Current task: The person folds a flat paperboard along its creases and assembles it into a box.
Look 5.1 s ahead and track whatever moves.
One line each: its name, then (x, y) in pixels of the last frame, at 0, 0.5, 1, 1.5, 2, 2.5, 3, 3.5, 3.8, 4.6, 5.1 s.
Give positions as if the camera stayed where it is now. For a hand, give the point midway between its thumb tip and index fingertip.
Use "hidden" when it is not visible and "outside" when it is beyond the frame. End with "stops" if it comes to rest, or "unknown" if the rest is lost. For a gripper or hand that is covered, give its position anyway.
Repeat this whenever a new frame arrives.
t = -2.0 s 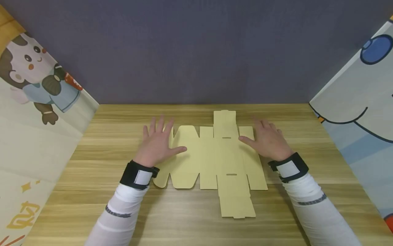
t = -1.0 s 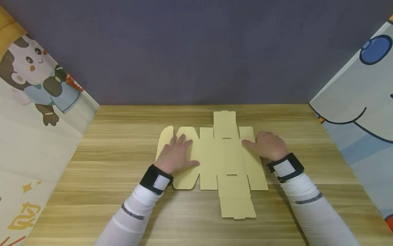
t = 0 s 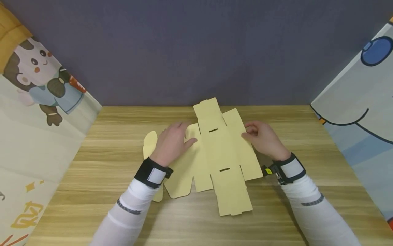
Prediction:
yellow paperboard box: (210, 156) (205, 156) (204, 157) (204, 159) (206, 162) (201, 153) (202, 151) (204, 150) (204, 150) (206, 158) (207, 160)
left hand: (195, 132) (217, 108) (220, 115) (220, 121) (222, 125) (194, 112) (181, 125) (184, 133) (187, 135) (192, 143) (195, 148)
right hand: (245, 131) (238, 126) (235, 126) (233, 128) (233, 129) (236, 126) (240, 126) (241, 125) (240, 124) (222, 117) (213, 127)

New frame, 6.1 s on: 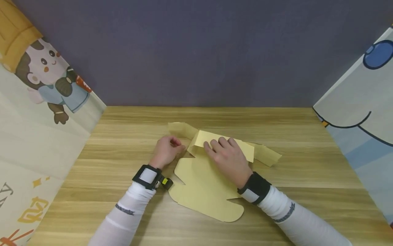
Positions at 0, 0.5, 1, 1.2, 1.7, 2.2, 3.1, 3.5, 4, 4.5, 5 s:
yellow paperboard box: (210, 166) (211, 165) (212, 160) (212, 159) (212, 158) (211, 159) (210, 160) (205, 163) (203, 164) (203, 164) (207, 160)
left hand: (183, 145) (179, 132) (181, 135) (184, 136) (192, 144) (194, 147) (200, 136) (195, 135) (191, 136) (191, 136) (197, 132)
right hand: (211, 146) (212, 144) (214, 135) (214, 132) (212, 133) (212, 136) (212, 140) (207, 145) (204, 147) (204, 147) (217, 139)

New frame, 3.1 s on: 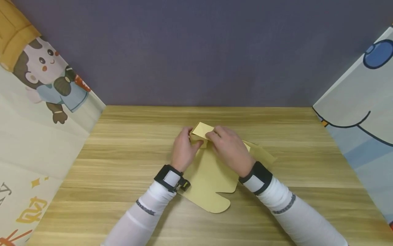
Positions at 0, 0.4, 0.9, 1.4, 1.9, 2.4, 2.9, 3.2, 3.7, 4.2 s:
yellow paperboard box: (210, 160) (205, 163) (202, 164) (203, 164) (207, 159) (209, 157) (205, 141) (202, 134) (210, 125) (218, 131)
left hand: (199, 135) (195, 135) (191, 136) (190, 136) (197, 132) (202, 130) (184, 120) (177, 115) (180, 121) (196, 137)
right hand: (212, 139) (207, 145) (203, 147) (204, 146) (217, 139) (217, 134) (221, 149) (221, 145) (227, 120) (234, 110)

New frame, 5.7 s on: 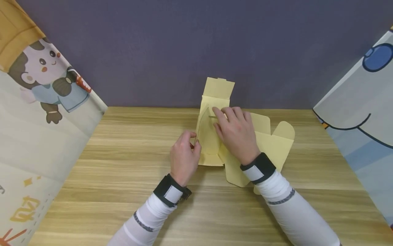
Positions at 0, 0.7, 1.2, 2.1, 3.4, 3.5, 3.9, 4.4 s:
yellow paperboard box: (217, 137) (217, 139) (218, 139) (222, 144) (217, 146) stops
left hand: (198, 139) (198, 137) (199, 137) (196, 142) (189, 139) stops
right hand: (217, 115) (210, 120) (206, 124) (244, 91) (224, 110) (223, 114) (219, 127) (211, 143)

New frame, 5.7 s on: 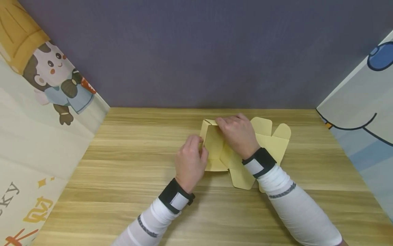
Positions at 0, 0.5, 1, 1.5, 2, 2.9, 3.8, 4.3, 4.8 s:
yellow paperboard box: (224, 150) (224, 151) (220, 153) (215, 137) (214, 125) (212, 128) (210, 141) stops
left hand: (204, 144) (205, 142) (208, 126) (189, 121) (180, 118) (189, 134) (189, 144) (189, 147) (180, 126)
right hand: (224, 123) (222, 123) (217, 125) (219, 141) (218, 155) (235, 143) (233, 148) stops

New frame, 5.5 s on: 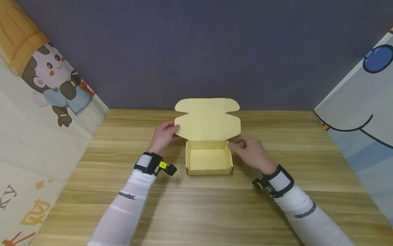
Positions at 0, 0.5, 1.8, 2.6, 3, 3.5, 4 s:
left hand: (180, 124) (180, 124) (188, 128) (192, 132) (187, 134) (184, 138) (180, 129)
right hand: (234, 143) (239, 120) (231, 124) (229, 127) (234, 129) (239, 131) (241, 128)

